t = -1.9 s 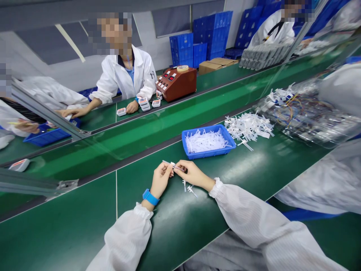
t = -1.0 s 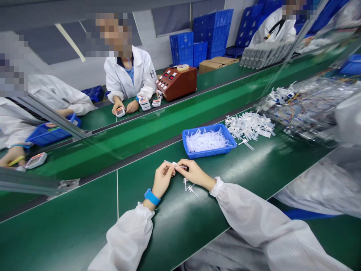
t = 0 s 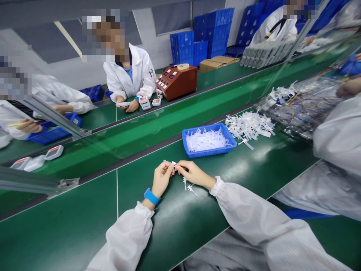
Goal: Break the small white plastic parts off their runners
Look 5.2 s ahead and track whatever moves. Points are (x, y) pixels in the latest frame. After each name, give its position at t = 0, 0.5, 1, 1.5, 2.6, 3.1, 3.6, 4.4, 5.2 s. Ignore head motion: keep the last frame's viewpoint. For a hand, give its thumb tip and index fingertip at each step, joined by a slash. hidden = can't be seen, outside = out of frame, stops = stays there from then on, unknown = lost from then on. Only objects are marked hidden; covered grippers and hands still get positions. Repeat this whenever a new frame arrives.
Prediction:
left hand: (175, 165)/(174, 171) (175, 165)/(175, 171) (176, 165)/(175, 170) (176, 166)/(176, 170) (175, 164)/(175, 170) (174, 164)/(175, 167) (170, 162)/(171, 159) (174, 165)/(174, 165) (176, 165)/(176, 166)
right hand: (177, 167)/(176, 174) (177, 167)/(177, 174) (176, 167)/(176, 174) (176, 167)/(178, 175) (176, 168)/(175, 174) (176, 167)/(176, 172) (177, 165)/(173, 164) (176, 166)/(176, 169) (176, 167)/(177, 169)

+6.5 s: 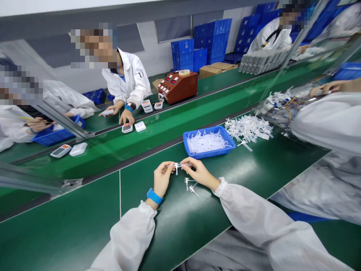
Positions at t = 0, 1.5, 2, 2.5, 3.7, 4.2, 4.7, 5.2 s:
white plastic part with stem: (193, 190) (193, 190) (193, 190) (195, 180) (182, 169) (182, 167) (183, 164) (182, 161)
thin translucent plastic strip: hidden hidden hidden hidden hidden (193, 137) (178, 161) (178, 159)
right hand: (182, 166)/(180, 166) (260, 137)/(257, 134) (200, 187)/(197, 184) (203, 176)/(201, 178) (198, 138)/(197, 138) (194, 137)/(198, 136) (184, 162)/(187, 161) (184, 164)/(183, 164)

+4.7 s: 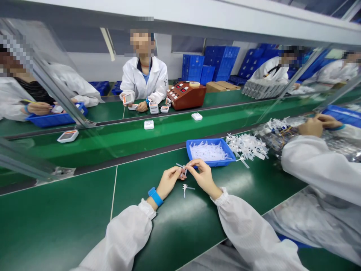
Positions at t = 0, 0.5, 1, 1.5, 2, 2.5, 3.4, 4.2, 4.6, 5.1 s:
white plastic part with stem: (185, 170) (187, 165) (186, 166) (187, 169) (187, 170) (188, 169) (187, 170) (178, 161) (177, 163) (181, 175)
left hand: (183, 170)/(186, 173) (185, 172)/(186, 172) (187, 174)/(187, 177) (188, 175)/(187, 177) (189, 178)/(188, 176) (188, 175)/(189, 177) (189, 175)/(188, 176) (180, 167)/(175, 165) (179, 168)/(171, 154) (183, 173)/(183, 169)
right hand: (187, 168)/(190, 168) (188, 170)/(186, 170) (187, 170)/(183, 171) (186, 169)/(183, 169) (187, 167)/(186, 172) (189, 166)/(187, 169) (188, 169)/(186, 171) (187, 168)/(185, 171) (184, 170)/(181, 174) (184, 170)/(182, 173)

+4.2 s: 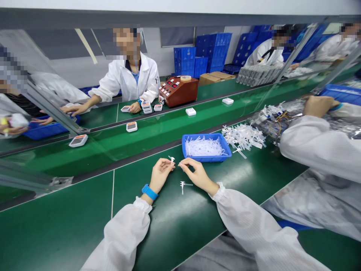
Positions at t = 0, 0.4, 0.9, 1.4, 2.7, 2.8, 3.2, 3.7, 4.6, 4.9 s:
white plastic part with stem: (172, 160) (172, 161) (177, 173) (175, 189) (168, 181) (169, 178) (173, 172) stops
thin translucent plastic strip: (179, 166) (178, 167) (178, 167) (180, 167) (174, 180) (175, 177) (175, 175) stops
left hand: (175, 165)/(171, 164) (175, 166)/(166, 153) (179, 170)/(179, 166) (173, 182)/(179, 179) (170, 173)/(171, 173) (169, 170)/(172, 168) (173, 172)/(173, 168) stops
right hand: (182, 166)/(180, 168) (179, 168)/(177, 171) (180, 168)/(178, 170) (180, 166)/(179, 170) (176, 178)/(174, 181) (178, 175)/(176, 178) stops

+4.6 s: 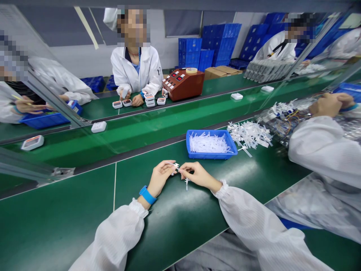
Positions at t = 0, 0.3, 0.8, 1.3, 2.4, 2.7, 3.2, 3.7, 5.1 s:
white plastic part with stem: (176, 166) (176, 166) (177, 167) (177, 168) (177, 166) (177, 167) (177, 167) (178, 168) (177, 173)
left hand: (176, 168)/(175, 163) (176, 168)/(176, 163) (177, 169)/(176, 164) (178, 169)/(177, 165) (177, 169)/(177, 167) (177, 169)/(178, 168) (177, 169)/(178, 170) (176, 170)/(178, 172) (179, 171)/(178, 178)

